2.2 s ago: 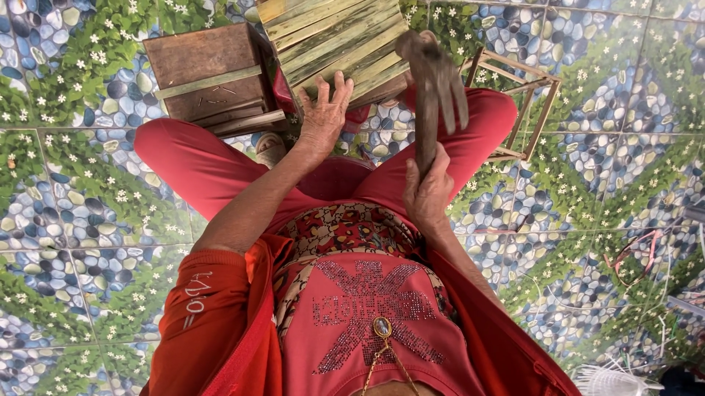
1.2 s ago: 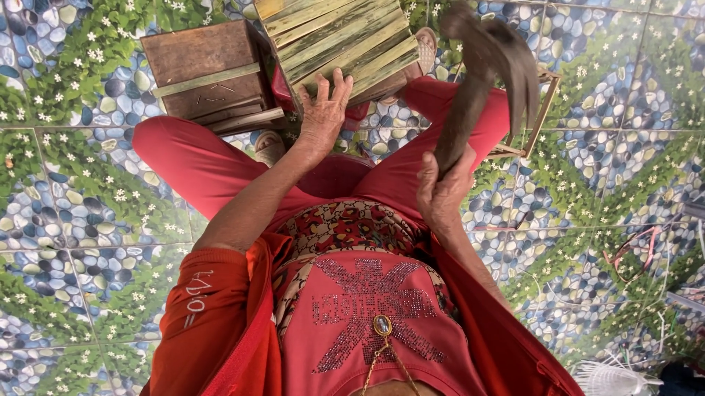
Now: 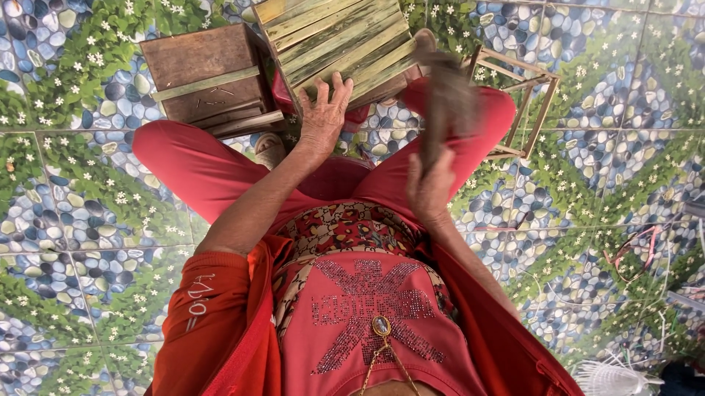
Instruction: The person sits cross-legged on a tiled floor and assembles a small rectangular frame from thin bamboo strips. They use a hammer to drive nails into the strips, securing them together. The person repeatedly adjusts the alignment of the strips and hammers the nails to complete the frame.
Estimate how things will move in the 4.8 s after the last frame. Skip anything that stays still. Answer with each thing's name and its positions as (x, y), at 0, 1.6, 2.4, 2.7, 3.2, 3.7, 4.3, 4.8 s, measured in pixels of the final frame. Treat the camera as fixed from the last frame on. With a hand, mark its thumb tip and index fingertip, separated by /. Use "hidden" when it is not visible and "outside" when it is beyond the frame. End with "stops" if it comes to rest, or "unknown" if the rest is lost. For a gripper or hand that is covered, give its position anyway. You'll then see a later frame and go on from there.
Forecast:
claw hammer: (437, 110) (441, 98) (431, 79) (426, 71) (416, 67) (425, 85) (406, 102) (409, 89)
bamboo slat panel: (335, 46) hidden (350, 46) (340, 52) (330, 58) stops
right hand: (416, 153)/(432, 147) (409, 131)/(416, 124) (400, 101)/(408, 90) (394, 100)/(400, 91) (387, 97)/(391, 86) (397, 122)/(406, 114) (401, 151)/(415, 135) (384, 115)/(388, 107)

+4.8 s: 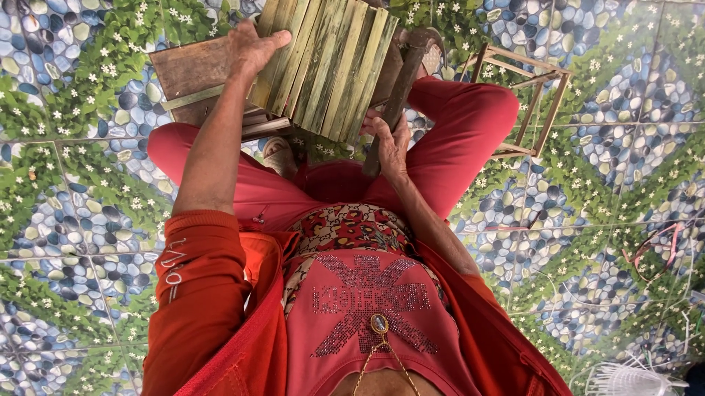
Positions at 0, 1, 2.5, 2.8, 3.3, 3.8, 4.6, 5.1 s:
claw hammer: (402, 90) (415, 111) (397, 117) (400, 120) (407, 119) (438, 125) (436, 98) (423, 104)
bamboo slat panel: (323, 64) (311, 64) (320, 71) (323, 71) (323, 72) (323, 71) (311, 74) (309, 74)
left hand: (290, 35)/(250, 23) (375, 59)/(390, 28) (384, 111)/(396, 49) (383, 115)/(398, 48) (377, 115)/(398, 48) (377, 118)/(398, 49) (370, 124)/(389, 54) (368, 127)/(387, 56)
right hand: (377, 118)/(381, 109) (394, 152)/(402, 149) (397, 164)/(408, 151) (401, 164)/(412, 153) (402, 164)/(415, 153) (426, 156)/(446, 142) (425, 108)/(442, 92) (418, 99)/(430, 97)

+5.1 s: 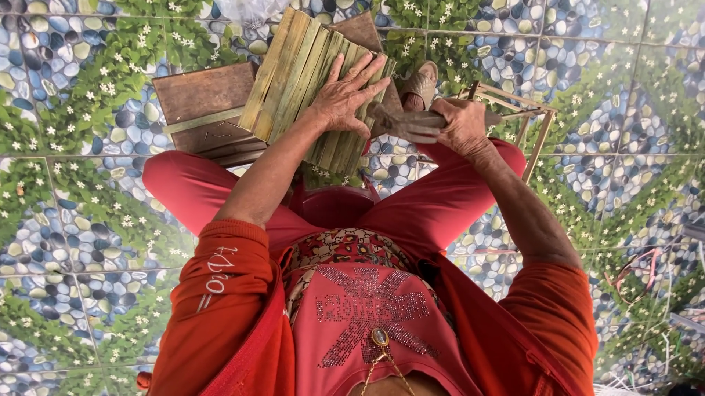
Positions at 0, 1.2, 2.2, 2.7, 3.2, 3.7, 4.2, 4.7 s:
claw hammer: (424, 122) (436, 115) (421, 152) (427, 130) (422, 131) (425, 128) (424, 127) (428, 118)
left hand: (372, 142)/(391, 76) (370, 142)/(387, 81) (383, 110)/(382, 87) (379, 143)/(371, 89) (354, 137)/(360, 89) (351, 138)/(354, 94) (344, 143)/(354, 95) (345, 145)/(354, 96)
right hand: (420, 117)/(431, 116) (436, 127)/(452, 124) (409, 167)/(411, 171) (421, 148)/(437, 143) (412, 136)/(433, 130) (422, 126)/(424, 112) (429, 116)/(433, 120) (427, 109)/(432, 113)

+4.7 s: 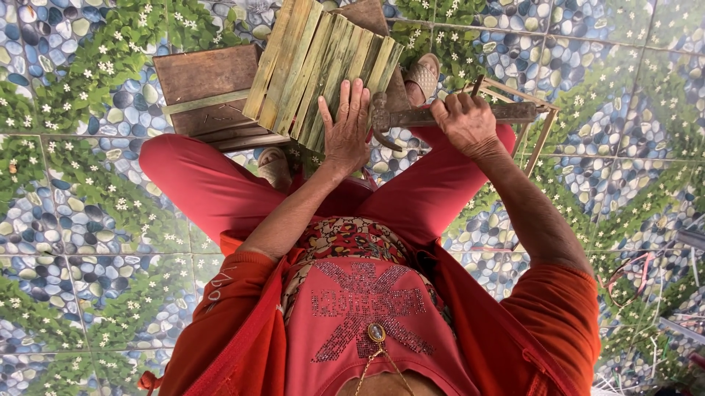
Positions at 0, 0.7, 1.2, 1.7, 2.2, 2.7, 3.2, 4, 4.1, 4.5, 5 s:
claw hammer: (438, 116) (435, 115) (445, 96) (417, 113) (404, 134) (411, 128) (399, 125) (395, 126) (390, 127) (396, 125) (397, 126)
left hand: (352, 139)/(365, 89) (358, 140)/(365, 88) (364, 135)/(350, 95) (365, 111)/(335, 68) (377, 108)/(339, 63) (353, 151)/(366, 110) (351, 145)/(367, 93) (354, 112)/(371, 92) (354, 113)/(371, 92) (356, 118)/(379, 98) (356, 118)/(378, 100)
right hand: (438, 106)/(443, 111) (439, 119)/(443, 109) (438, 119)/(455, 113) (403, 126)/(406, 129) (391, 146)/(396, 152) (397, 132)/(397, 142) (380, 141)/(385, 145) (376, 144)/(389, 142) (375, 143)/(389, 141) (381, 143)/(392, 138) (383, 144)/(394, 140)

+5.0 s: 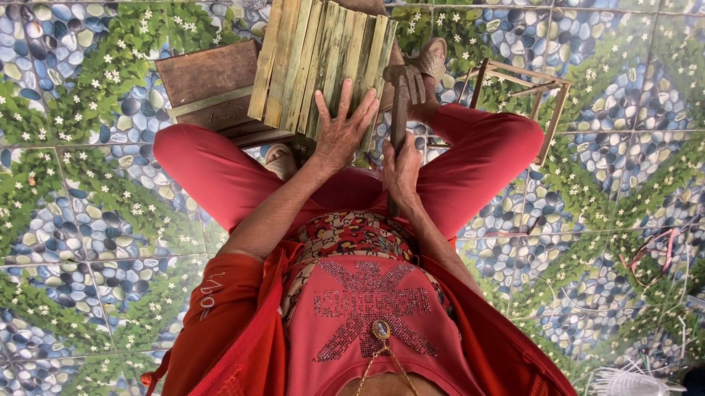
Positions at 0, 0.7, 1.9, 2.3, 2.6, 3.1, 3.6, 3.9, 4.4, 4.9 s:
claw hammer: (399, 123) (399, 115) (422, 98) (402, 82) (407, 87) (381, 89) (366, 88) (404, 97) (404, 107) (408, 105)
bamboo slat panel: (322, 68) (321, 67) (325, 70) (326, 73) (328, 75) (307, 94) (291, 94) (321, 78) (330, 72) (328, 74)
left hand: (356, 119)/(377, 99) (356, 121)/(376, 97) (317, 114)/(286, 71) (278, 82)/(252, 62) (278, 70)/(253, 55) (271, 77)/(272, 79) (258, 76)/(259, 72) (273, 49)/(258, 37) (286, 43)/(261, 18) (293, 53)/(264, 19)
right hand: (385, 142)/(396, 138) (386, 138)/(399, 132) (408, 107)/(409, 109) (385, 91)/(389, 80) (389, 94)/(393, 86) (356, 103)/(361, 94) (341, 112)/(341, 98) (380, 107)/(386, 95) (383, 115)/(388, 110) (389, 110)/(392, 107)

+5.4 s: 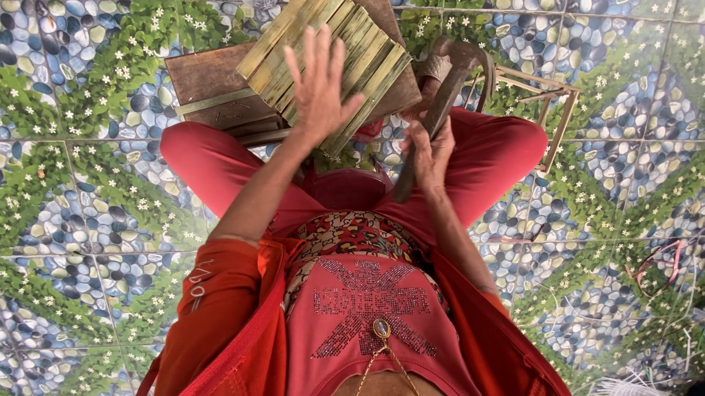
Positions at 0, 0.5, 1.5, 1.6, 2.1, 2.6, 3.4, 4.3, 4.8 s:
claw hammer: (437, 108) (423, 127) (425, 145) (419, 149) (411, 152) (408, 158) (428, 123) (418, 144) (420, 140)
left hand: (363, 89)/(335, 36) (376, 86)/(335, 44) (362, 135)/(343, 60) (365, 138)/(344, 60) (361, 141)/(346, 61) (362, 134)/(344, 60) (365, 134)/(344, 59) (360, 134)/(344, 58) (358, 133)/(343, 58)
right hand: (418, 122)/(423, 113) (420, 151)/(431, 131) (439, 153)/(428, 129) (429, 158)/(419, 133) (421, 148)/(416, 133) (421, 147)/(413, 142) (451, 146)/(429, 114) (425, 129)/(419, 128) (431, 120)/(423, 121)

